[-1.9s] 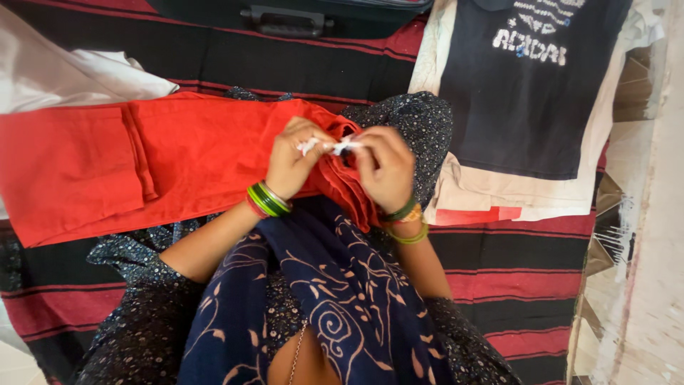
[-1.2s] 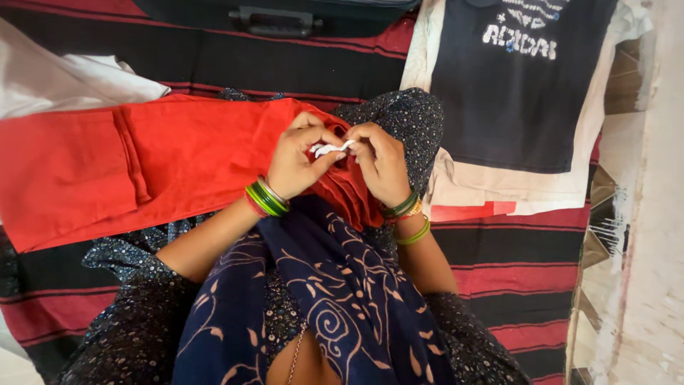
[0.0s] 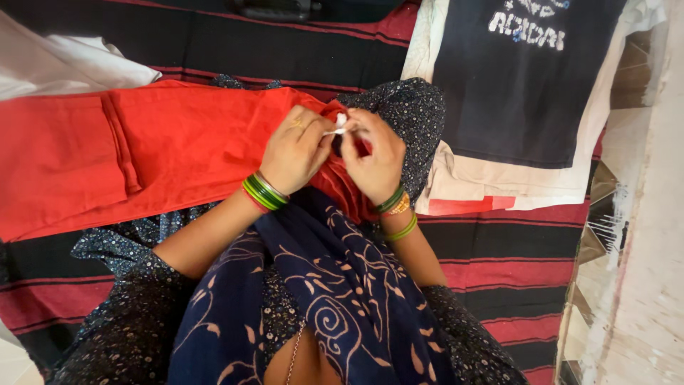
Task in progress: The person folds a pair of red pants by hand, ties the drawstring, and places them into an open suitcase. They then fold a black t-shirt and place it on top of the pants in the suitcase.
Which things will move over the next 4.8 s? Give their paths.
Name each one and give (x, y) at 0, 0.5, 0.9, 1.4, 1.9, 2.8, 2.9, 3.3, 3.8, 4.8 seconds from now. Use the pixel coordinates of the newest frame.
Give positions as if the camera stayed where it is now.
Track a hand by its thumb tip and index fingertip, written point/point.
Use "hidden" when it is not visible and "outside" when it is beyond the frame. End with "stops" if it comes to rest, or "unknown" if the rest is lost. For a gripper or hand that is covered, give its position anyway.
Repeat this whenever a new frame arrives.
red pants with white drawstring: (180, 150) (186, 150) (189, 150) (202, 144) (231, 140) (219, 147) (213, 149) (229, 146) (223, 149) (225, 132)
left hand: (330, 137)/(331, 127) (331, 132)/(335, 129) (320, 128)/(326, 123) (337, 154)/(332, 120) (320, 287)/(332, 268) outside/(247, 379) outside/(248, 380) outside/(237, 383) (136, 194)/(136, 154) (54, 191)/(9, 160)
right hand: (346, 131)/(349, 113) (339, 134)/(343, 127) (365, 128)/(371, 127) (357, 157)/(378, 107) (434, 145)/(498, 106) (400, 149)/(444, 92) (400, 148)/(434, 92) (437, 139)/(465, 100) (406, 151)/(434, 115) (161, 181)/(126, 160)

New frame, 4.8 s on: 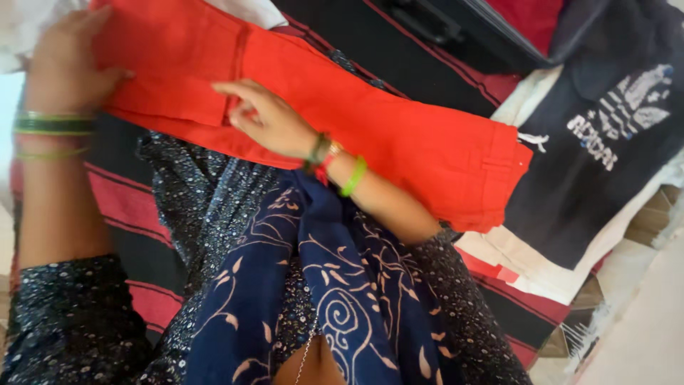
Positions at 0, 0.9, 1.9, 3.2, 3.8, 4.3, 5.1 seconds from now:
red pants with white drawstring: (310, 102) (347, 131) (339, 124) (376, 136) (374, 136) (378, 137) (374, 132)
left hand: (121, 75)/(98, 25) (249, 119)/(234, 66) (199, 107)/(177, 71) (306, 104)/(290, 55) (268, 56)/(267, 34) (279, 71)/(288, 30) (277, 114)/(296, 47)
right hand: (236, 119)/(215, 84) (250, 47)/(254, 30) (237, 112)/(244, 70) (302, 118)/(324, 74) (300, 150)/(309, 94) (300, 159)/(310, 102) (298, 152)/(308, 106)

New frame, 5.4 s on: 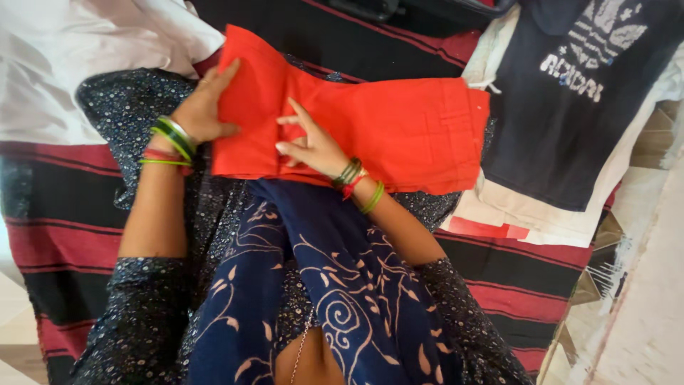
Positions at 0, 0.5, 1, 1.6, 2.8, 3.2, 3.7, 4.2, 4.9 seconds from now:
red pants with white drawstring: (342, 128) (338, 128) (352, 128) (351, 131) (309, 117) (302, 112) (288, 105) (281, 104) (391, 155)
left hand: (236, 132)/(235, 59) (237, 125)/(243, 52) (300, 127)/(302, 92) (302, 156)/(305, 123) (264, 137)/(245, 81) (233, 127)/(214, 69) (216, 111)/(200, 72) (218, 115)/(205, 58) (312, 154)/(321, 107)
right hand: (283, 146)/(289, 103) (263, 143)/(264, 107) (290, 131)/(283, 124) (419, 130)/(457, 107) (371, 159)/(366, 145) (382, 146)/(410, 110) (317, 164)/(321, 130) (364, 112)/(373, 89) (465, 199)/(476, 186)

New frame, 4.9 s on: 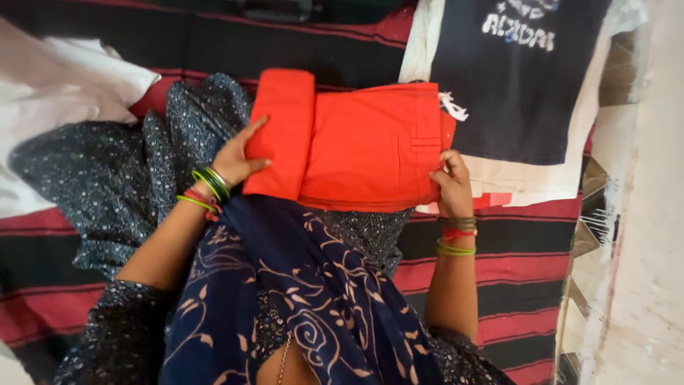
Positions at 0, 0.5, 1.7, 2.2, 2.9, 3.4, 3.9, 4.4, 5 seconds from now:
red pants with white drawstring: (347, 147) (351, 159) (348, 148) (327, 148) (318, 149) (324, 146) (320, 142) (334, 89) (370, 162)
left hand: (268, 163)/(266, 114) (344, 154)/(366, 108) (409, 176)/(416, 120) (370, 183)/(378, 151) (360, 166)/(347, 121) (269, 153)/(264, 122) (280, 149)/(283, 113) (318, 157)/(322, 100) (325, 193)/(363, 161)
right hand: (431, 174)/(438, 159) (429, 170)/(457, 136) (435, 167)/(459, 127) (402, 175)/(409, 135) (372, 163)/(369, 147) (368, 163)/(377, 132) (358, 157)/(359, 120) (330, 139)/(340, 87) (376, 183)/(396, 162)

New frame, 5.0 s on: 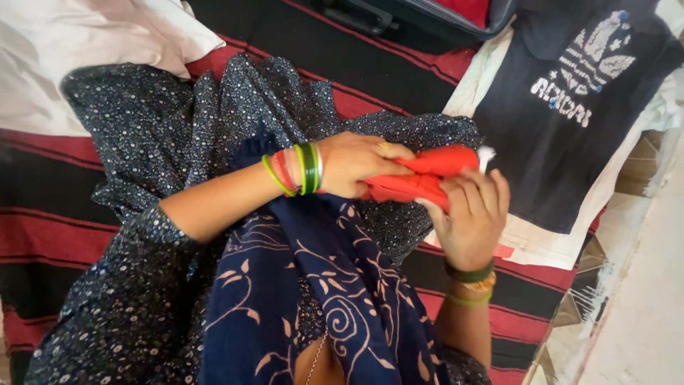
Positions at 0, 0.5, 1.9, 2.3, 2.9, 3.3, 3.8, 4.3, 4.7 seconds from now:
red pants with white drawstring: (419, 176) (418, 218) (426, 196) (450, 175) (440, 171) (444, 167) (442, 165) (465, 166) (435, 168)
left hand: (365, 194)/(411, 173) (387, 201)/(412, 187) (371, 173)/(375, 145) (412, 138)/(407, 133) (415, 123)/(409, 116) (397, 165)/(415, 134) (375, 174)/(408, 150) (403, 136)/(412, 88) (377, 152)/(392, 148)
right hand: (420, 197)/(446, 182) (444, 234)/(452, 220) (479, 198)/(499, 182) (537, 186)/(536, 170) (486, 212)/(484, 200) (484, 208)/(478, 206) (476, 203)/(483, 203) (504, 199)/(547, 171) (461, 234)/(467, 222)

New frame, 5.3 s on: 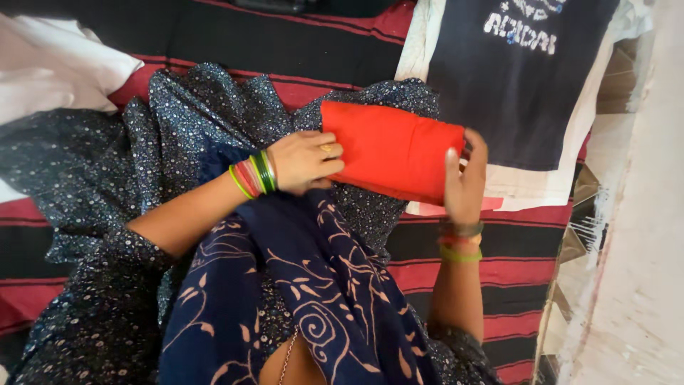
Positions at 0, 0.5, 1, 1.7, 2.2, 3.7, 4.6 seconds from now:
red pants with white drawstring: (391, 150) (386, 153) (389, 147) (390, 149) (381, 151) (314, 95) outside
left hand: (328, 183)/(330, 166) (358, 172)/(369, 110) (351, 193)/(379, 140) (375, 178)/(391, 139) (370, 180)/(387, 127) (248, 118)/(241, 71) outside
right hand: (452, 152)/(461, 134) (446, 144)/(449, 153) (397, 191)/(415, 156) (387, 170)/(409, 143) (380, 155)/(405, 125) (398, 132)/(390, 103) outside

